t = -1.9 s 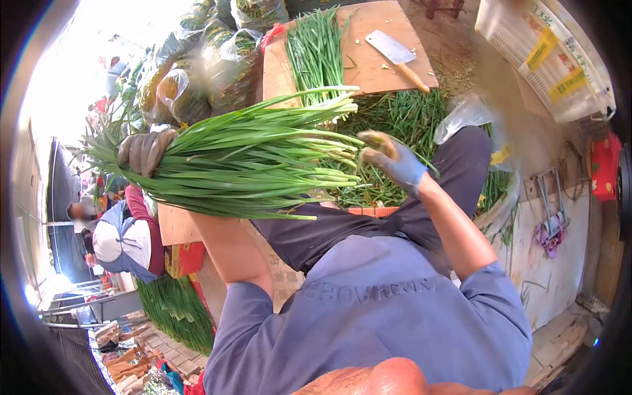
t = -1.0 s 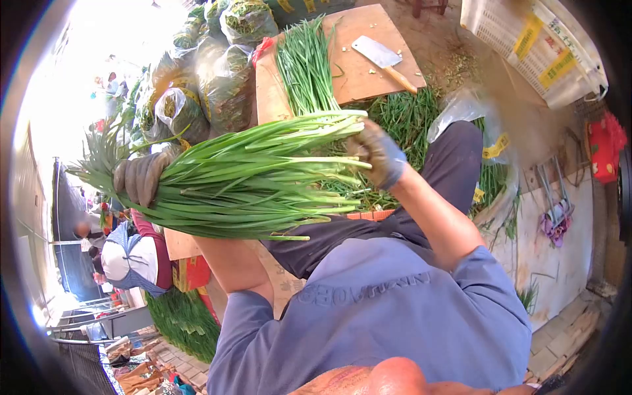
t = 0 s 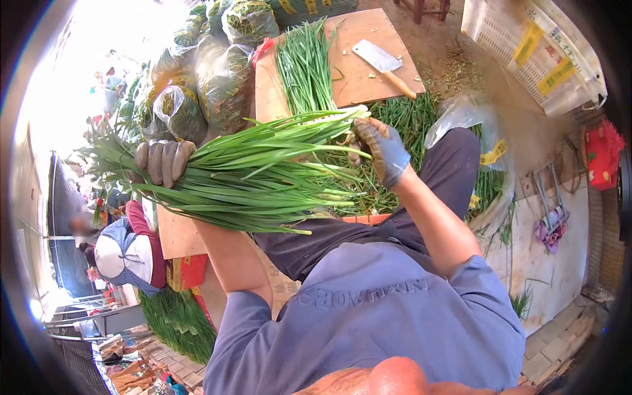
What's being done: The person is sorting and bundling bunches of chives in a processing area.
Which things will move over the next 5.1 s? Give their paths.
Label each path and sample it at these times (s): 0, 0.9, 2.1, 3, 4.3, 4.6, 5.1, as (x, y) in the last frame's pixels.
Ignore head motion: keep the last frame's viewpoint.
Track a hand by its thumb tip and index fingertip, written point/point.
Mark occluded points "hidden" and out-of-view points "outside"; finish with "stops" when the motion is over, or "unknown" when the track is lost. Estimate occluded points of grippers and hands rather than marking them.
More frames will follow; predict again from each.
bunch of green chives: (229, 173) (213, 179) (213, 182) (224, 173) (202, 133) (215, 117) (224, 105)
left hand: (130, 170)/(141, 173) (115, 163)/(120, 179) (123, 168)/(133, 167) (131, 150)/(142, 167) (104, 113)/(117, 92) (119, 87)/(141, 70) (134, 61)/(146, 55)
right hand: (358, 122)/(350, 132) (335, 173)/(331, 158) (372, 161)/(381, 182) (299, 139)/(299, 151) (329, 202)/(313, 185) (275, 175)/(277, 164) (365, 211)/(353, 195)

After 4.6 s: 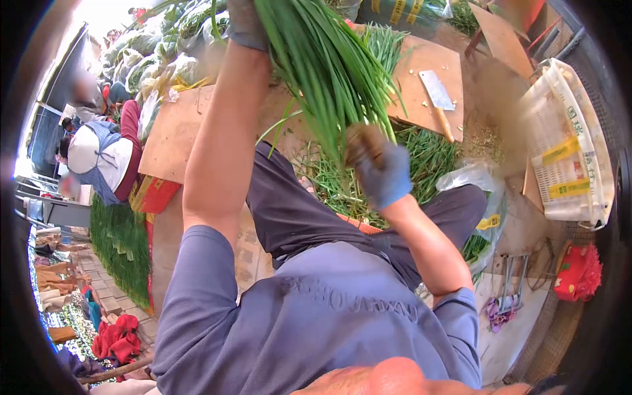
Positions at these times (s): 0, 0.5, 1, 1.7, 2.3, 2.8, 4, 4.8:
bunch of green chives: (318, 54) (328, 50) (346, 46) (351, 49) (360, 47) (365, 51) (366, 59) (362, 58)
right hand: (345, 141)/(348, 132) (384, 216)/(379, 197) (407, 126)/(416, 107) (498, 71)/(492, 88) (428, 121)/(431, 113) (419, 120)/(421, 116) (415, 132)/(420, 130) (406, 171)/(432, 107)

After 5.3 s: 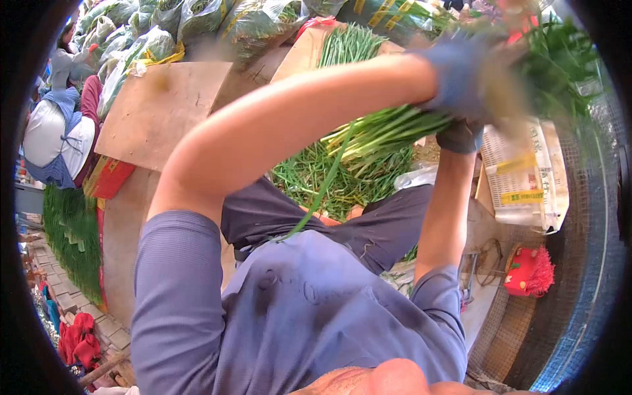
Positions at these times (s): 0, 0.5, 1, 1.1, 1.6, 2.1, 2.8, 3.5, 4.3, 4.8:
bunch of green chives: (449, 111) (469, 151) (485, 158) (481, 155) (469, 166) (469, 176) (470, 181) (473, 183) (469, 186) (459, 183)
left hand: (508, 120)/(518, 63) (355, 152)/(364, 137) (343, 169)/(344, 156) (366, 155)/(366, 158) (384, 130)/(390, 119) (413, 161)/(412, 157) (407, 139)/(392, 138) (405, 167)/(409, 162) (356, 103)/(349, 119) (384, 162)/(402, 145)
right hand: (462, 83)/(451, 65) (532, 147)/(528, 124) (539, 163)/(530, 151) (535, 157)/(525, 147) (528, 160)/(516, 152) (527, 169)/(514, 161) (527, 181)/(514, 170) (526, 177)/(515, 172) (517, 171)/(511, 174) (506, 162)/(506, 173)

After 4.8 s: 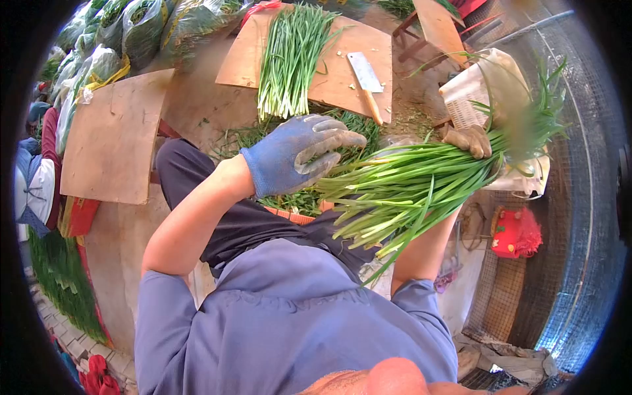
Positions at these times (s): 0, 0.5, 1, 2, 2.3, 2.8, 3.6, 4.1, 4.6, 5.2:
bunch of green chives: (434, 173) (434, 171) (434, 172) (439, 169) (434, 172) (435, 170) (438, 172) (372, 94) (289, 66) (288, 62)
left hand: (342, 164)/(362, 141) (367, 164)/(359, 153) (383, 121)/(379, 131) (365, 158)/(367, 152) (393, 120)/(383, 122) (385, 157)/(391, 146) (371, 93)/(364, 104) (244, 131)/(246, 124) (245, 44)/(253, 51) (252, 50)/(261, 58)
right hand: (490, 145)/(490, 157) (495, 161)/(485, 148) (498, 162)/(487, 111) (497, 160)/(487, 110) (498, 163)/(488, 114) (499, 164)/(491, 113) (502, 166)/(494, 123) (395, 43)/(385, 44) (284, 27)/(305, 33) (333, 93)/(334, 80)

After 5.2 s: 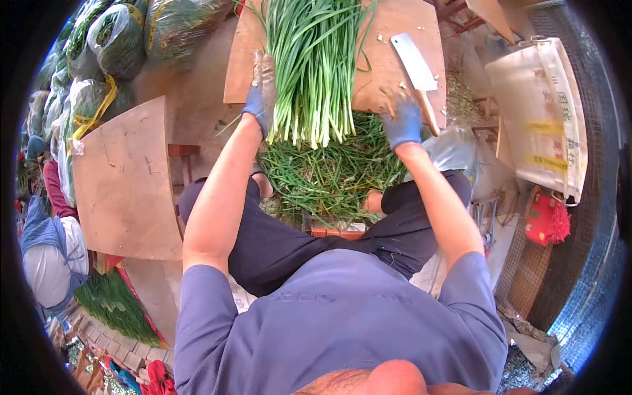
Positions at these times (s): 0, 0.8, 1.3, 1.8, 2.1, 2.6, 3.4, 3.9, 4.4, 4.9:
left hand: (263, 58)/(277, 59) (245, 63)/(270, 57) (247, 66)/(264, 68) (339, 205)/(335, 177) (305, 145)/(302, 142) (305, 87)/(296, 84) (312, 93)/(303, 86) stops
right hand: (384, 106)/(385, 87) (296, 223)/(296, 216) (314, 209)/(314, 195) (348, 184)/(318, 188) (365, 125)/(355, 109) (324, 29)/(318, 20) (306, 38)/(312, 23) (310, 41)/(317, 25) (298, 41)/(310, 27) (301, 30)/(310, 32)

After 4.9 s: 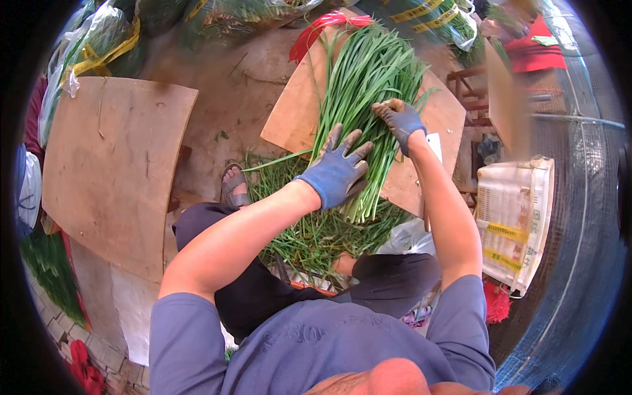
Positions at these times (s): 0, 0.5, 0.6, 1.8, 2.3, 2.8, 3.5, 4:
clear plastic bag with yellow tape: (410, 239) (410, 239) (410, 239) (410, 239) (410, 239) (415, 264) (459, 285) (464, 275)
left hand: (366, 181)/(360, 169) (365, 185)/(363, 165) (364, 185)/(365, 166) (371, 261)/(386, 247) (338, 245)/(335, 235) (428, 268)/(444, 247) (500, 282)/(499, 278) (494, 276)/(495, 269)
right hand: (373, 105)/(377, 109) (424, 125)/(414, 137) (351, 224)/(358, 220) (330, 285)/(328, 262) (455, 323)/(457, 313) (408, 269)/(410, 260) (423, 246)/(435, 246) (424, 226)/(436, 224)

